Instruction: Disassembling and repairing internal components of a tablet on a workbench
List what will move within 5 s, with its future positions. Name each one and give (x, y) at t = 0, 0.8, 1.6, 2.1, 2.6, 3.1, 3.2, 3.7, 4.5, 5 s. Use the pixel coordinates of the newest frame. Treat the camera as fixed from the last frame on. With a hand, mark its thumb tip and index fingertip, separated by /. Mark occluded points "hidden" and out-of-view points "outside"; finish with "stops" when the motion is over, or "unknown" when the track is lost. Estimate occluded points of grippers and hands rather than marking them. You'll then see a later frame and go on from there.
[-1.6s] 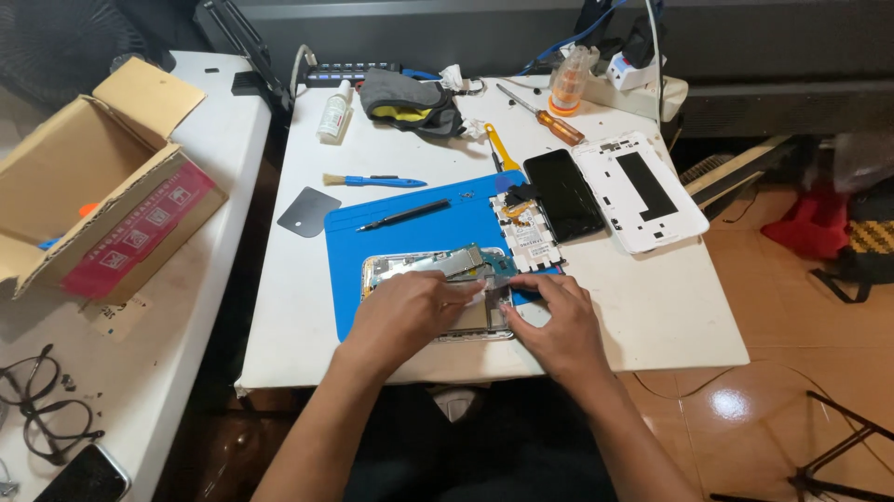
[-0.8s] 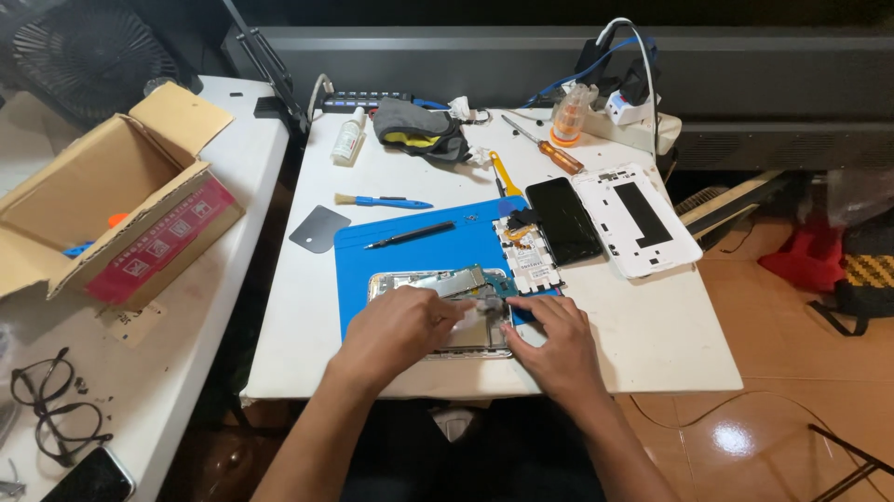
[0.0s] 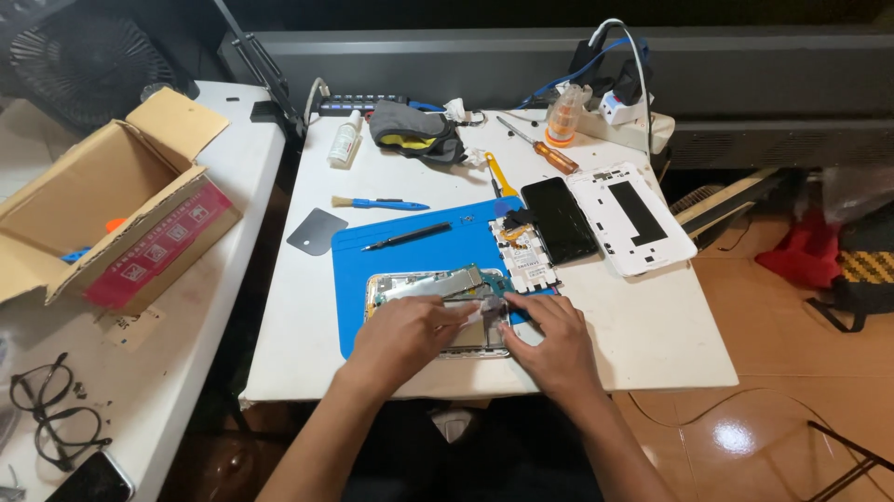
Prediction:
blue and clear toothbrush: (472, 308) (461, 312) (474, 316) (468, 315) (475, 308) (466, 312) (469, 303) (460, 322) (467, 316) (469, 328)
left hand: (460, 320)/(472, 314) (448, 324)/(461, 310) (464, 326)/(474, 306) (463, 321)/(473, 308) (463, 323)/(477, 317) (450, 322)/(465, 315) (455, 317)/(472, 310) (449, 327)/(462, 322) (456, 326)/(465, 324) (458, 332)/(467, 331)
right hand: (502, 326)/(507, 300) (503, 330)/(503, 299) (503, 331)/(504, 299) (495, 336)/(505, 294) (496, 336)/(506, 295) (496, 336)/(505, 295) (496, 336)/(506, 295) (496, 336)/(505, 296) (481, 354)/(504, 295) (483, 356)/(501, 295)

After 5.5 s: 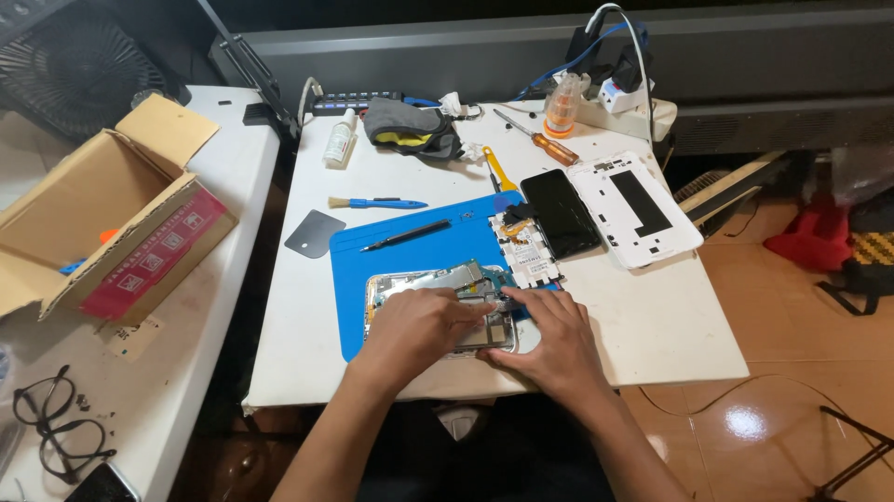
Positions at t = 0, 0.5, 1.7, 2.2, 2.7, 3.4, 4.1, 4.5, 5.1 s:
blue and clear toothbrush: (485, 308) (488, 313) (472, 304) (462, 303) (456, 304) (436, 269) (432, 266) (460, 263) (478, 274)
left hand: (475, 318)/(490, 316) (470, 320)/(485, 315) (462, 317)/(471, 306) (451, 317)/(462, 311) (446, 318)/(460, 302) (432, 296)/(437, 257) (424, 294)/(435, 253) (439, 275)/(458, 259) (450, 285)/(474, 282)
right hand: (488, 356)/(504, 291) (487, 355)/(504, 290) (483, 354)/(504, 290) (486, 350)/(506, 305) (495, 328)/(504, 308) (498, 297)/(496, 266) (490, 313)/(493, 274) (490, 340)/(491, 303) (483, 351)/(491, 303)

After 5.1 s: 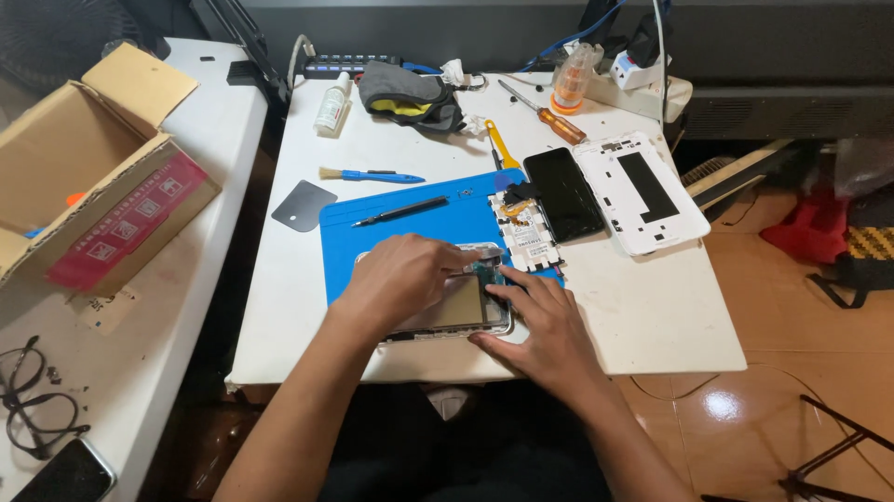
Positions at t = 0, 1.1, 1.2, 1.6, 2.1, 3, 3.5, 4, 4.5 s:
blue and clear toothbrush: (475, 257) (468, 265) (469, 259) (459, 245) (455, 248) (397, 252) (447, 250) (456, 247) (396, 250)
left hand: (445, 268)/(471, 265) (450, 279)/(465, 271) (441, 269)/(467, 262) (433, 260)/(455, 255) (442, 260)/(459, 254) (381, 260)/(398, 251) (434, 253)/(453, 244) (441, 252)/(461, 242) (379, 260)/(398, 250)

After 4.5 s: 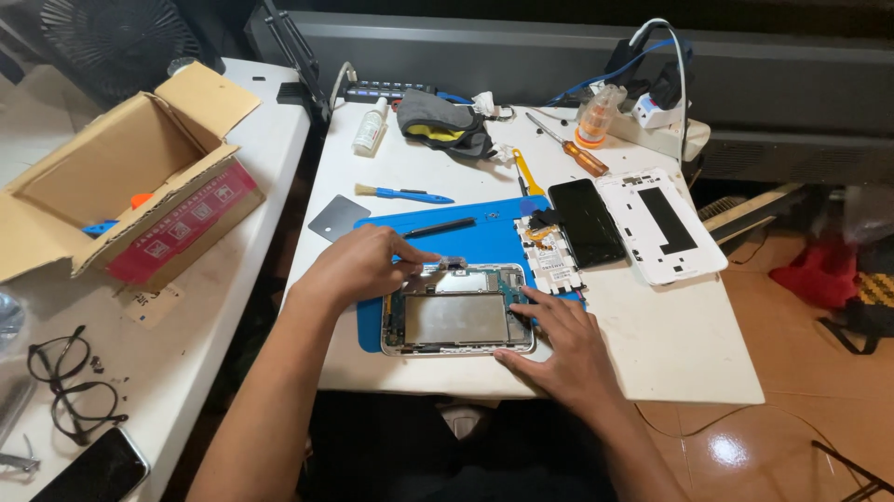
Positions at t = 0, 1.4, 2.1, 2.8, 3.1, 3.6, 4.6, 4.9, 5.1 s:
blue and clear toothbrush: (430, 264) (379, 319) (364, 306) (375, 314) (379, 328) (378, 345) (425, 343) (403, 327) (446, 343)
left hand: (414, 272)/(431, 264) (374, 351)/(380, 304) (368, 338)/(355, 298) (376, 342)/(365, 303) (380, 355)/(375, 311) (381, 369)/(380, 332) (424, 354)/(432, 329) (403, 339)/(403, 313) (438, 359)/(448, 330)
right hand: (500, 353)/(511, 308) (501, 356)/(513, 309) (501, 356)/(516, 293) (500, 357)/(512, 298) (501, 357)/(498, 312) (501, 358)/(495, 329) (502, 356)/(490, 320) (502, 357)/(500, 327) (502, 358)/(498, 323)

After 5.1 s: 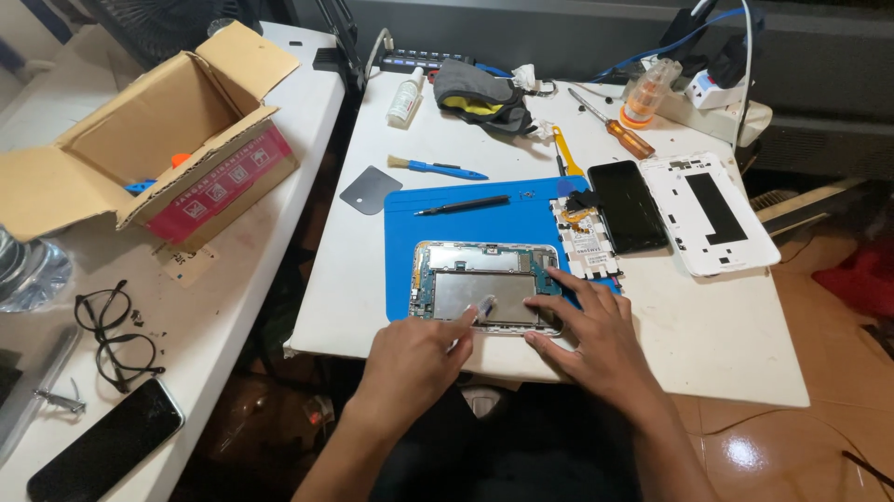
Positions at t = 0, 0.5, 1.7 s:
blue and clear toothbrush: (474, 318) (505, 316) (498, 297)
left hand: (465, 334)/(476, 306) (501, 330)/(504, 315) (482, 309)/(508, 277)
right hand: (529, 337)/(527, 302) (529, 338)/(524, 307) (529, 335)/(539, 278)

